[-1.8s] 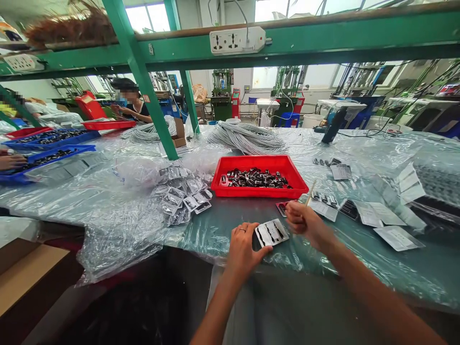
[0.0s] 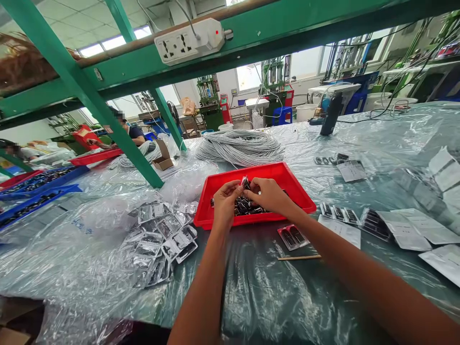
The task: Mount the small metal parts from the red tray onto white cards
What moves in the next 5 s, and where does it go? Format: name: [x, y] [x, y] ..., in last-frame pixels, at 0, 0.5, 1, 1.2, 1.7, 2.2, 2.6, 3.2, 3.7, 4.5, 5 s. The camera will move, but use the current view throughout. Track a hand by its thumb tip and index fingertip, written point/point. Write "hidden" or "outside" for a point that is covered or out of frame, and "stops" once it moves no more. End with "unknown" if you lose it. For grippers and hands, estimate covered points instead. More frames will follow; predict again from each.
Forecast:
thin wooden stick: [310, 257] [310, 257] [310, 257] [310, 257] [310, 257] [310, 257] [310, 257] [310, 257] [336, 276] [363, 252] [301, 225]
white-backed blister pack: [244, 184] [241, 186] [236, 184] [237, 186] [233, 188] [229, 187] [228, 187] [190, 183] hidden hidden hidden
white-backed blister pack: [293, 237] [293, 237] [293, 237] [293, 237] [293, 237] [293, 237] [293, 237] [293, 237] [293, 237] [276, 269] [282, 261]
left hand: [245, 188]/[240, 183] [233, 180]/[235, 182] [241, 185]/[236, 184] [242, 187]/[240, 186] [242, 188]/[240, 185] [229, 187]/[227, 185] [239, 188]/[236, 184] [195, 184]/[185, 180] [225, 219]/[223, 206] [262, 264]/[254, 253] [292, 277]/[276, 251]
right hand: [244, 192]/[252, 196] [243, 194]/[238, 179] [244, 194]/[237, 185] [245, 194]/[237, 188] [242, 196]/[236, 183] [248, 196]/[242, 188] [242, 194]/[234, 183] [255, 184]/[250, 177] [342, 275]/[316, 274] [359, 234]/[360, 278] [278, 215]/[288, 240]

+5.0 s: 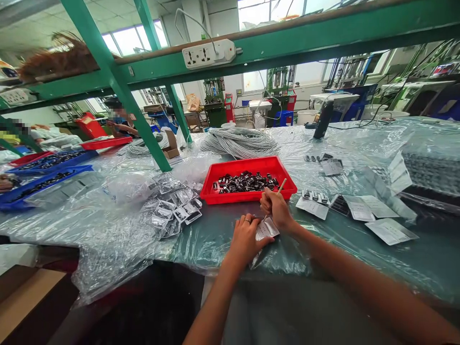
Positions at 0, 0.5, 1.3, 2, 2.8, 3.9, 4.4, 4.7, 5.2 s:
thin wooden stick: [279, 192] [276, 199] [264, 198] [271, 199] [289, 195] [280, 219] stops
white-backed blister pack: [266, 229] [263, 230] [258, 236] [258, 235] [257, 229] [239, 168] [235, 170] [234, 170] [227, 171]
left hand: [272, 238]/[262, 221] [272, 237]/[261, 225] [268, 239]/[257, 231] [264, 245]/[253, 226] [258, 243]/[249, 222] [239, 168]/[236, 166] [233, 165]/[234, 166] [237, 167]/[235, 168] [230, 168]/[228, 170]
right hand: [263, 185]/[270, 205] [260, 201]/[272, 216] [251, 198]/[260, 213] [253, 199]/[263, 215] [275, 204]/[285, 217] [242, 171]/[239, 171] [238, 178]/[234, 164] [237, 178]/[234, 165] [244, 176]/[238, 170]

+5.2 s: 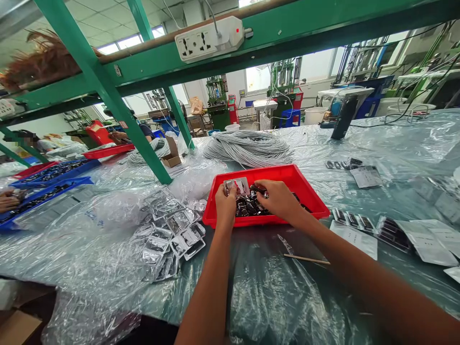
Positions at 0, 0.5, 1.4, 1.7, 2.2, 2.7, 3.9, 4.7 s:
thin wooden stick: [316, 261] [316, 261] [316, 261] [316, 261] [326, 263] hidden [333, 236] [313, 230]
white-backed blister pack: [236, 187] [237, 187] [239, 191] [216, 185] hidden hidden hidden hidden
white-backed blister pack: [355, 240] [355, 240] [355, 240] [355, 240] [355, 240] [353, 236] [303, 266] [298, 272]
left hand: [240, 184]/[237, 186] [248, 188]/[243, 184] [248, 194]/[242, 192] [221, 185]/[217, 184] [180, 190]/[160, 180] [366, 284]/[360, 246] [311, 280]/[296, 255] [308, 286]/[292, 265]
right hand: [258, 194]/[250, 185] [249, 197]/[242, 181] [252, 199]/[254, 196] [263, 197]/[261, 195] [315, 264]/[302, 263] outside [308, 223]/[321, 253] [287, 222]/[299, 245]

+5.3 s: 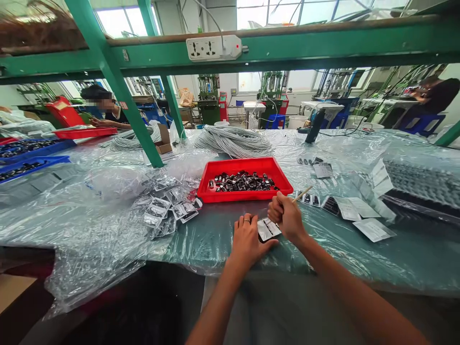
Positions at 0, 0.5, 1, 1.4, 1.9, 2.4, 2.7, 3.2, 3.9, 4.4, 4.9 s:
thin wooden stick: [297, 198] [270, 196] [296, 197] [311, 224] [305, 218] stops
white-backed blister pack: [268, 228] [268, 231] [271, 226] [266, 221] [243, 165] [241, 163] [240, 166] [239, 169] [235, 165] [234, 165] [235, 171]
left hand: [274, 239]/[260, 221] [267, 240]/[259, 227] [267, 235]/[255, 222] [258, 215]/[255, 213] [240, 161]/[237, 163] [242, 167]/[238, 163] [241, 171]/[239, 166] [240, 174]/[241, 167] [232, 167]/[234, 164] [236, 163]/[235, 164] [238, 171]/[237, 174]
right hand: [272, 193]/[280, 213] [254, 195]/[262, 211] [289, 203]/[296, 214] [292, 216]/[285, 213] [239, 172]/[236, 160] [241, 173]/[236, 160] [238, 175]/[232, 164] [239, 176]/[235, 167] [241, 173]/[236, 165] [238, 174]/[236, 165] [243, 177]/[243, 178]

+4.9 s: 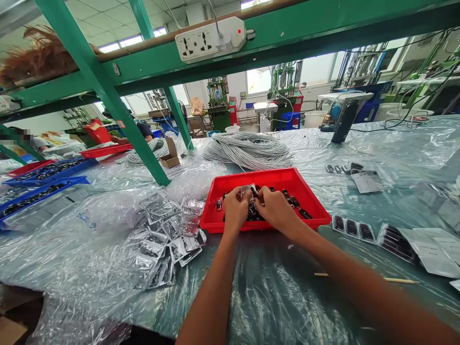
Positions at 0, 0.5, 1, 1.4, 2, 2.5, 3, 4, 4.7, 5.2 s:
thin wooden stick: [365, 278] [365, 278] [365, 278] [365, 278] [365, 276] [365, 274] [370, 250] [334, 243] [352, 261] [311, 253]
white-backed blister pack: [248, 193] [242, 188] [242, 190] [180, 186] hidden hidden hidden hidden hidden hidden
white-backed blister pack: [353, 228] [353, 228] [353, 228] [353, 228] [351, 224] [326, 247] [298, 273] [295, 280] [296, 284] [288, 286]
left hand: [252, 192]/[251, 195] [248, 186]/[246, 184] [253, 193]/[247, 188] [189, 186]/[171, 182] [226, 194]/[218, 181] [259, 308]/[266, 300] [304, 291]/[291, 261] [305, 298]/[286, 267] [310, 311]/[284, 267] [299, 301]/[282, 282]
right hand: [258, 199]/[258, 199] [257, 196]/[248, 182] [253, 197]/[247, 188] [265, 192]/[260, 183] [370, 251]/[355, 244] [360, 272]/[354, 275] [333, 232]/[326, 261] [300, 233]/[312, 260] [305, 251]/[322, 283] [278, 257]/[294, 285]

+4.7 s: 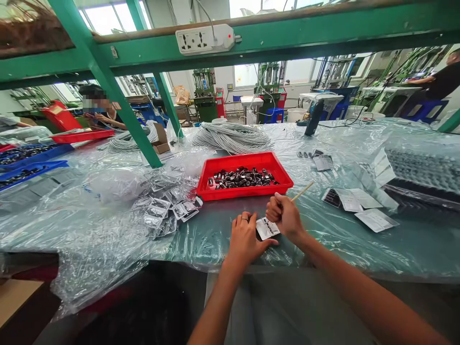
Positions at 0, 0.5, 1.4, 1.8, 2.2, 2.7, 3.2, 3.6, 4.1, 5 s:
thin wooden stick: [296, 196] [274, 198] [290, 193] [296, 191] stops
white-backed blister pack: [267, 228] [262, 230] [247, 170] [238, 157] [230, 163] [229, 159] [224, 161] [227, 159] [226, 163] [203, 158]
left hand: [275, 239]/[260, 218] [268, 235]/[258, 227] [245, 172]/[243, 170] [239, 159]/[239, 156] [223, 160]/[224, 159] [233, 161]/[231, 160] [227, 161]/[223, 163] [233, 162]/[227, 159] [234, 166]/[227, 162] [206, 163]/[201, 156]
right hand: [270, 194]/[280, 214] [254, 201]/[264, 219] [254, 178]/[246, 168] [235, 163]/[235, 157] [241, 167]/[240, 164] [235, 169]/[230, 159] [239, 171]/[237, 168] [236, 169]/[231, 157] [233, 171]/[232, 164] [241, 176]/[239, 173]

